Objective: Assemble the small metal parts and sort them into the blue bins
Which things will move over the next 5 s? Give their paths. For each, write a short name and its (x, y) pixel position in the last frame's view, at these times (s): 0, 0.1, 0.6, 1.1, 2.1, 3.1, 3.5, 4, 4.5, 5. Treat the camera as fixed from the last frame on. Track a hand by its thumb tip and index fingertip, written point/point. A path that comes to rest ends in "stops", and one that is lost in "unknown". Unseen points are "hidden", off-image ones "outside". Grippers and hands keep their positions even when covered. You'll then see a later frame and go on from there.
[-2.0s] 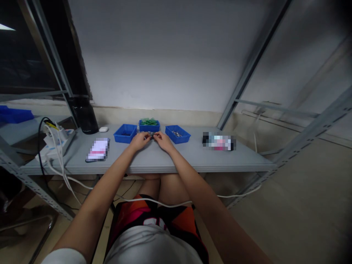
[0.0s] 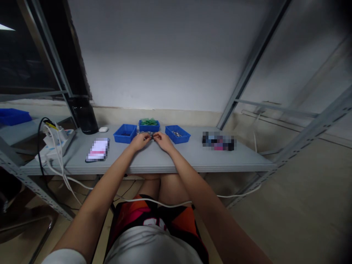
small silver metal part: (152, 136) (152, 136) (152, 136) (152, 136) hidden hidden (173, 132) (173, 132) (137, 128) hidden
right hand: (155, 137)/(153, 136) (154, 138)/(153, 136) (154, 137)/(153, 140) (154, 138)/(153, 137) (163, 134)/(164, 125) (172, 127)/(170, 125) (175, 135)/(173, 134) (177, 134)/(175, 135) (139, 124)/(139, 122) (160, 138)/(158, 136)

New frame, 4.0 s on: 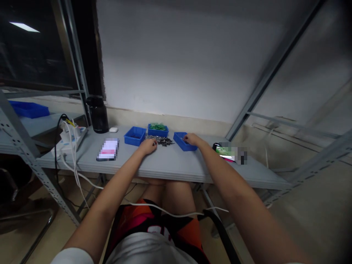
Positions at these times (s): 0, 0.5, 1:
small silver metal part: (183, 139) (148, 131) hidden
right hand: (186, 141)/(184, 142) (150, 127)/(150, 125) (169, 143)/(167, 141)

